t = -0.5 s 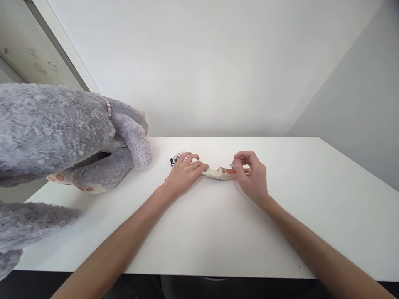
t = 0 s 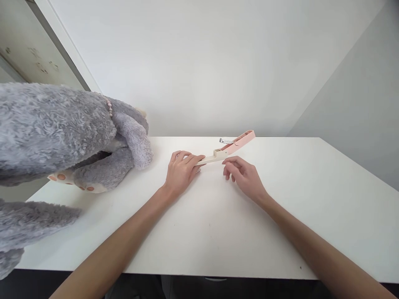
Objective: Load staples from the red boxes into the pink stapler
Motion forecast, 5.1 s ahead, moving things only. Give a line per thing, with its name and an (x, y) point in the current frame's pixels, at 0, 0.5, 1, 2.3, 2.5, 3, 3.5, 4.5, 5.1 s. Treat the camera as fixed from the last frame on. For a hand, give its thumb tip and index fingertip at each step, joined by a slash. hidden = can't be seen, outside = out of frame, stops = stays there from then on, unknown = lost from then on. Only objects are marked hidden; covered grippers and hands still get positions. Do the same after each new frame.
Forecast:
pink and cream stapler: (223, 153) (230, 159) (220, 167) (214, 173) (212, 175) (209, 170) (192, 158) (179, 159) (179, 159)
left hand: (200, 164)/(204, 158) (209, 171)/(211, 166) (212, 176)/(211, 172) (212, 178)/(213, 159) (215, 187)/(215, 165) (212, 174)/(209, 167) (190, 161)/(191, 158) (208, 181)/(214, 176) (205, 177)/(212, 174)
right hand: (229, 163)/(225, 166) (253, 147)/(240, 152) (230, 158)/(223, 160) (221, 168)/(215, 169) (221, 171)/(214, 168) (223, 169)/(220, 157) (226, 169)/(221, 161) (218, 177)/(212, 178) (217, 176)/(211, 175)

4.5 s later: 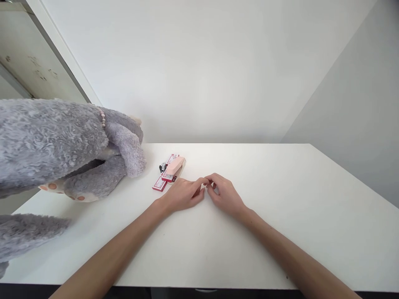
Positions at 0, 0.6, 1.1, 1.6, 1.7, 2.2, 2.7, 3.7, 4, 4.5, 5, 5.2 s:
left hand: (201, 190)/(206, 185) (198, 185)/(205, 182) (198, 186)/(205, 183) (197, 187)/(205, 185) (197, 187)/(205, 185) (197, 188)/(204, 186) (196, 188)/(204, 187) (197, 188)/(203, 188) (196, 188)/(203, 189) (196, 188)/(203, 188) (194, 185)/(200, 185) (187, 175)/(191, 170)

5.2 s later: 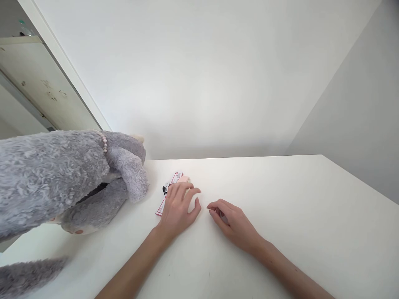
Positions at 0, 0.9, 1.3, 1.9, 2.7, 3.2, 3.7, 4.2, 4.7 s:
pink and cream stapler: (184, 180) (209, 201) (207, 200) (211, 207) (213, 206) (216, 206) stops
left hand: (195, 199)/(199, 194) (201, 214)/(209, 193) (201, 207)/(205, 192) (206, 211)/(210, 205) (212, 211)/(201, 216) (213, 210)/(200, 216) (215, 211)/(204, 216) (216, 212)/(206, 215) (217, 211)/(208, 214)
right hand: (214, 212)/(209, 213) (218, 209)/(212, 209) (221, 208)/(215, 198) (213, 214)/(210, 200) (214, 211)/(213, 203) (215, 209)/(214, 202) (216, 208)/(215, 201) (217, 206)/(216, 200) (219, 204)/(217, 198)

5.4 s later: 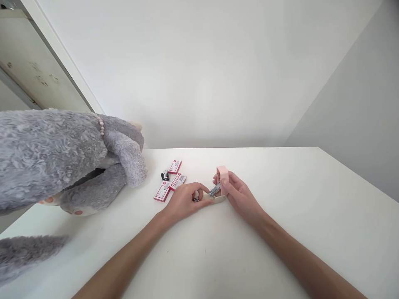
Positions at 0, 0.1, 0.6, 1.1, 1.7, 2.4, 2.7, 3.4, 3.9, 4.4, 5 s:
red and white staple box: (178, 181) (178, 181) (178, 181) (178, 181) (179, 180) (179, 168) (193, 180) (199, 190) (200, 189) (206, 180) (212, 186)
left hand: (213, 203)/(207, 196) (214, 205)/(208, 196) (209, 198)/(205, 192) (204, 188)/(202, 179) (185, 179)/(179, 173) (184, 173)/(180, 159) (200, 186)/(194, 170) (209, 196)/(203, 182) (209, 196)/(203, 177) (189, 175)/(196, 169) (199, 185)/(198, 194)
right hand: (223, 179)/(216, 176) (227, 175)/(219, 175) (241, 166)/(237, 166) (241, 172)/(240, 168) (242, 174)/(240, 169) (230, 184)/(223, 181) (223, 190)/(216, 186) (214, 200)/(206, 188) (217, 193)/(211, 193) unknown

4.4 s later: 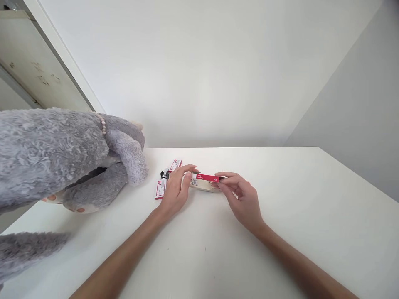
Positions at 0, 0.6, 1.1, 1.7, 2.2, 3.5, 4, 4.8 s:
red and white staple box: (206, 179) (212, 185) (215, 175) (212, 181) (210, 186) (183, 177) (181, 178) (182, 171)
left hand: (189, 174)/(196, 168) (200, 184)/(198, 192) (199, 180)/(199, 180) (204, 188)/(199, 188) (205, 194)/(201, 186) (188, 180)/(191, 178) (187, 174)/(191, 175) (202, 192)/(202, 185)

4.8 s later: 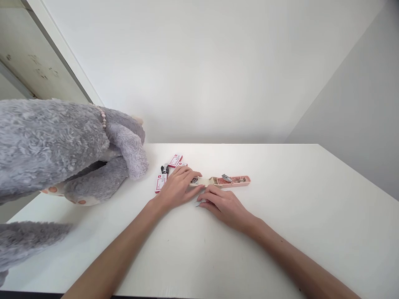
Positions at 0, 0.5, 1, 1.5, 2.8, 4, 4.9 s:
pink and cream stapler: (217, 181) (214, 177) (206, 174) (207, 178) stops
small strip of metal staples: (199, 204) (201, 195) (215, 175) (217, 175) (216, 176) hidden hidden
left hand: (201, 186)/(201, 179) (199, 181)/(199, 176) (188, 172)/(193, 171) (186, 172)/(193, 170) (187, 172)/(194, 171) (188, 174)/(195, 172) (187, 173)/(192, 171)
right hand: (203, 202)/(200, 203) (206, 196)/(201, 195) (220, 179)/(214, 177) (223, 176)/(218, 175) (221, 178)/(217, 178) (224, 176)/(219, 176) (228, 169)/(228, 170)

